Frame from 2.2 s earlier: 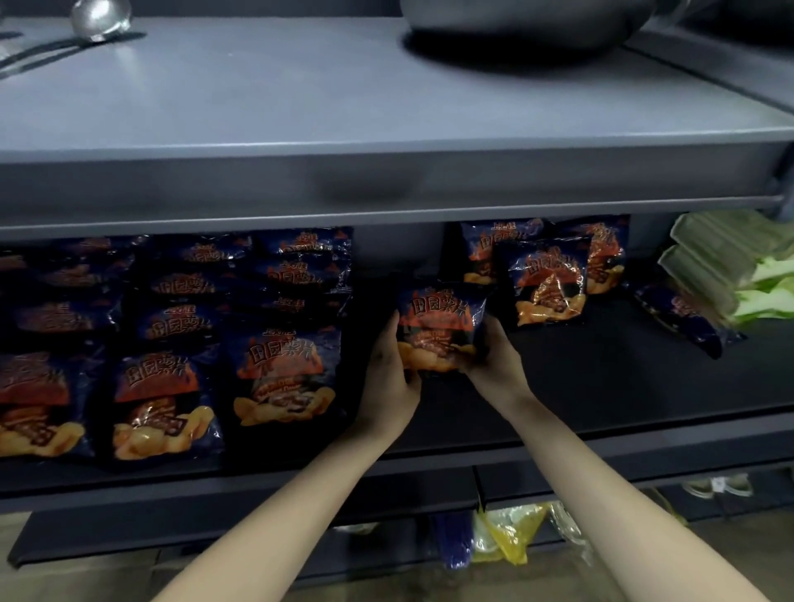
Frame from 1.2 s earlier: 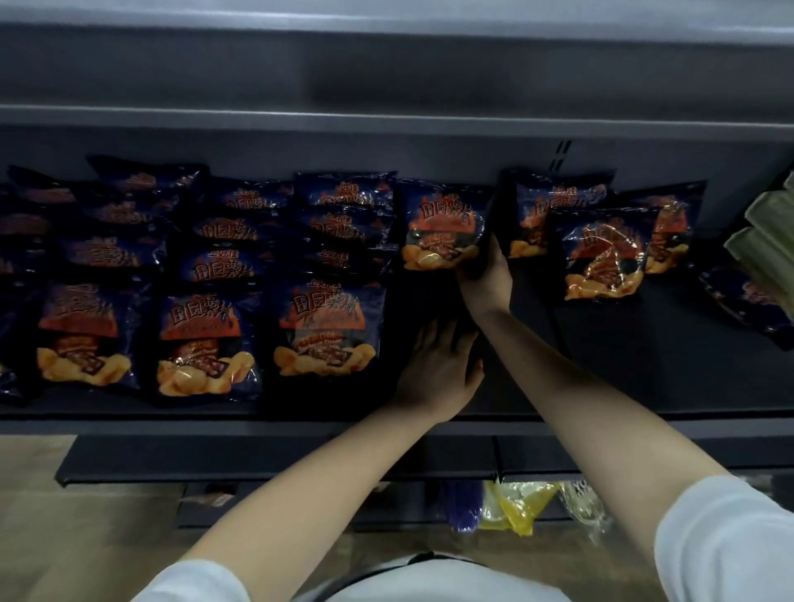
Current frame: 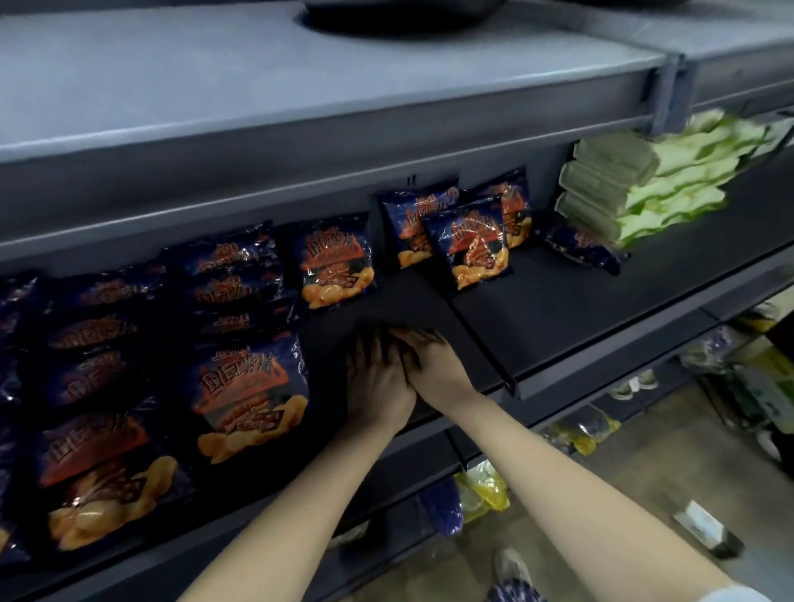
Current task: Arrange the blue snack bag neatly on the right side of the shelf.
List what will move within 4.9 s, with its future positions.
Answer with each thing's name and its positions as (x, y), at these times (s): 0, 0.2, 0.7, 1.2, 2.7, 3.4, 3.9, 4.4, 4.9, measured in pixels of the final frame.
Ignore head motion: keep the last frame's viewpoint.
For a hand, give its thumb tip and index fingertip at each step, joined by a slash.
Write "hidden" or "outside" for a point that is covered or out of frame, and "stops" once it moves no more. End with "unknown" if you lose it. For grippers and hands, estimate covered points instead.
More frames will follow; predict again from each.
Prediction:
blue snack bag: (471, 243) (471, 243) (477, 241) (488, 265) (368, 285) (346, 292) (348, 288) (362, 283) (362, 283)
blue snack bag: (581, 246) (581, 246) (581, 246) (581, 246) (581, 246) (581, 246) (581, 246) (581, 246) (558, 241)
left hand: (403, 361)/(390, 327) (441, 315)/(428, 297) (473, 263)/(433, 246) (491, 272)/(459, 260) (339, 298)/(304, 277) (340, 341)/(325, 285) (381, 323)/(353, 287) (471, 270)/(456, 239) (567, 248)/(549, 246)
right hand: (405, 345)/(386, 325) (449, 304)/(433, 279) (523, 264)/(519, 235) (520, 268)/(515, 247) (383, 295)/(382, 269) (370, 305)/(377, 271) (403, 311)/(404, 275) (507, 262)/(504, 228) (582, 268)/(590, 222)

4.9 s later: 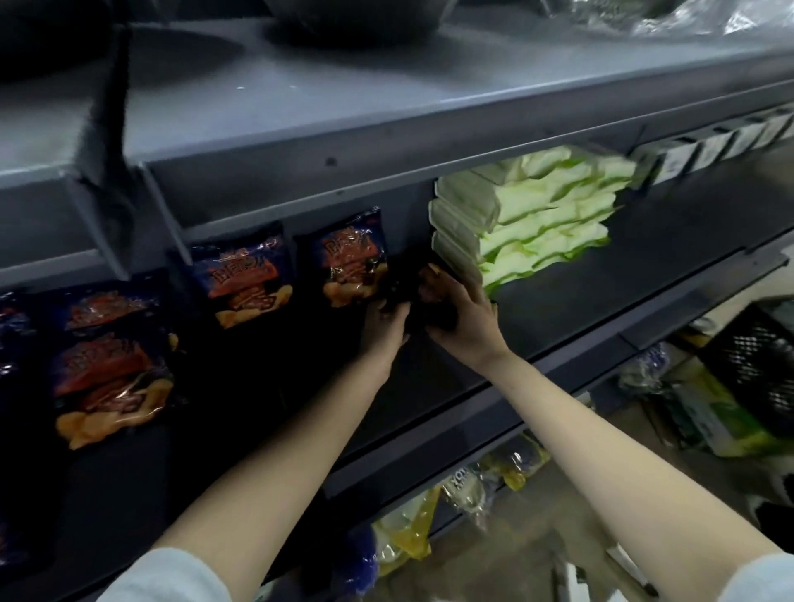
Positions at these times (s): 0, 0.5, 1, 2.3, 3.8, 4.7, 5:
blue snack bag: (422, 288) (446, 311) (388, 317) (163, 399) (122, 423) (85, 410) (85, 410)
blue snack bag: (350, 258) (350, 258) (350, 258) (350, 258) (350, 258) (351, 261) (356, 274)
left hand: (409, 304)/(399, 298) (436, 290)/(432, 294) (386, 310)/(374, 301) (126, 378)/(68, 326) (143, 423)/(85, 367) (337, 291)/(318, 273) (349, 284)/(330, 283)
right hand: (428, 325)/(439, 271) (445, 345)/(446, 300) (421, 322)/(417, 307) (180, 393)/(178, 361) (142, 386)/(175, 359) (360, 285)/(377, 257) (382, 286)/(400, 271)

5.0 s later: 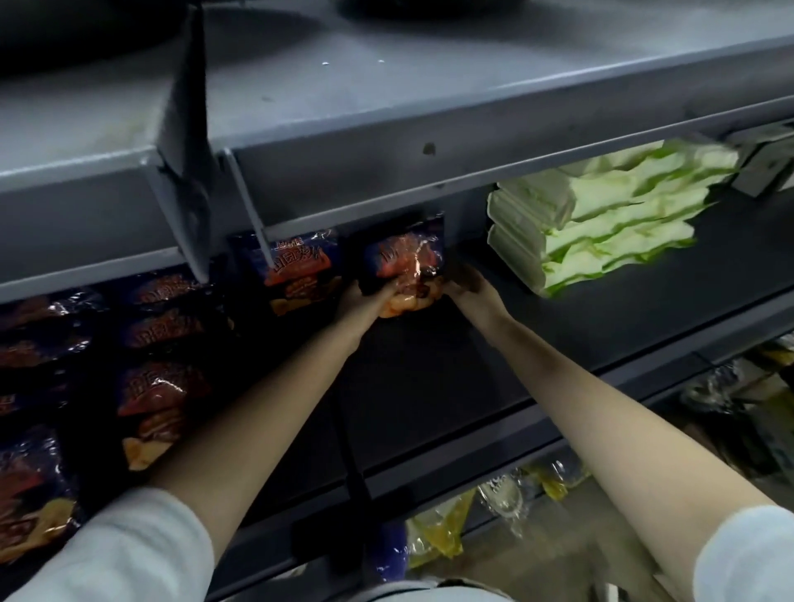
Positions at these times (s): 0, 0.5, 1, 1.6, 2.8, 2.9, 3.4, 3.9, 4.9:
blue snack bag: (408, 268) (409, 299) (246, 370) (163, 447) (177, 456) stops
left hand: (402, 279)/(381, 276) (390, 306)/(385, 296) (216, 392)/(205, 384) (110, 483)/(68, 459) (19, 520)/(18, 479) outside outside outside (292, 289)/(263, 238)
right hand: (435, 282)/(453, 266) (422, 304)/(419, 291) (271, 371)/(258, 351) (183, 453)/(212, 394) (104, 471)/(101, 426) (35, 499)/(14, 455) outside outside (301, 273)/(348, 226)

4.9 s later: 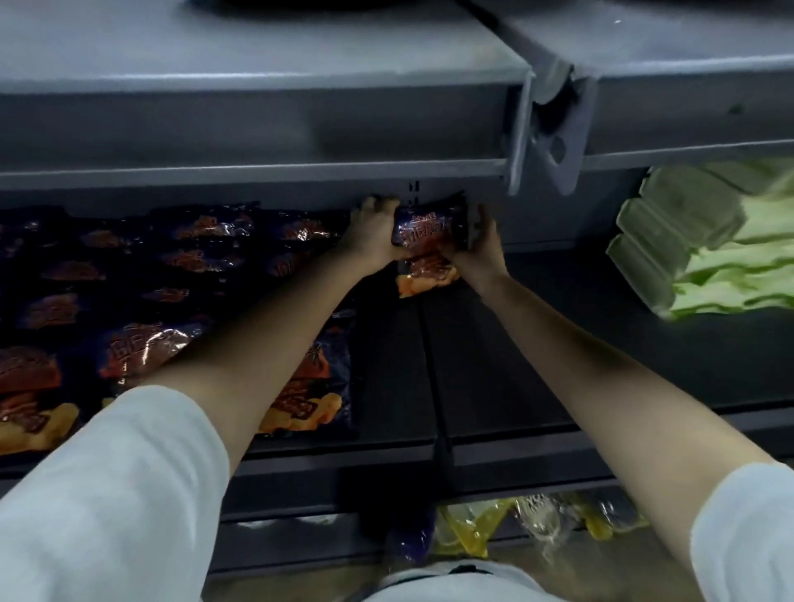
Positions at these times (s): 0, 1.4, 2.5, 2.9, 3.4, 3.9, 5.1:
blue snack bag: (426, 248) outside outside outside outside outside outside
left hand: (411, 255)/(395, 202) outside outside outside outside outside outside
right hand: (427, 241)/(476, 205) outside outside outside outside outside outside

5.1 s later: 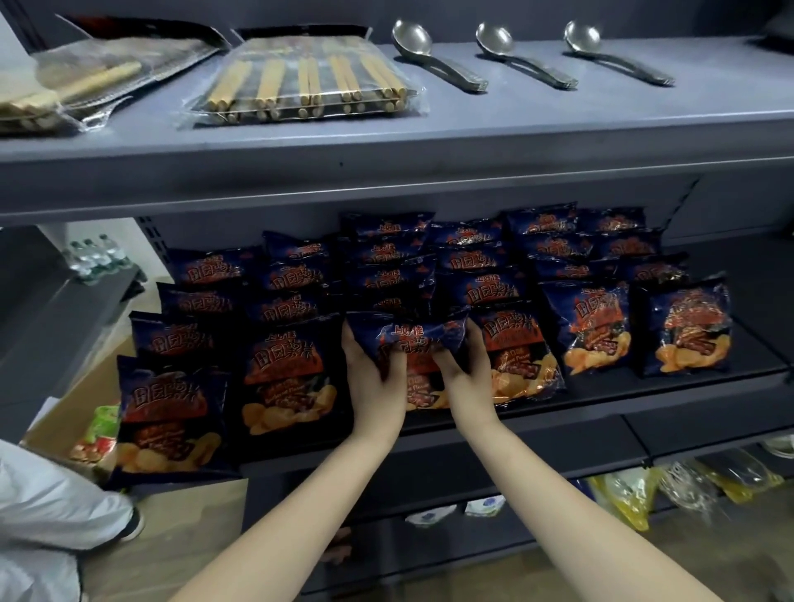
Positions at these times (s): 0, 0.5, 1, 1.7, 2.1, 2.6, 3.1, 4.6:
blue snack bag: (416, 361) (430, 373) (530, 386) (506, 351) (502, 349) (475, 358) (418, 371) (404, 367)
left hand: (393, 348)/(354, 306) (408, 355)/(364, 310) (507, 375)/(467, 327) (485, 346)/(442, 304) (483, 344)/(443, 300) (457, 355)/(412, 311) (406, 377)/(355, 330) (415, 374)/(389, 336)
right hand: (434, 350)/(440, 316) (453, 360)/(454, 325) (556, 371)/(557, 340) (526, 341)/(530, 314) (524, 340)/(528, 311) (499, 351)/(533, 309) (441, 369)/(481, 320) (414, 373)/(433, 330)

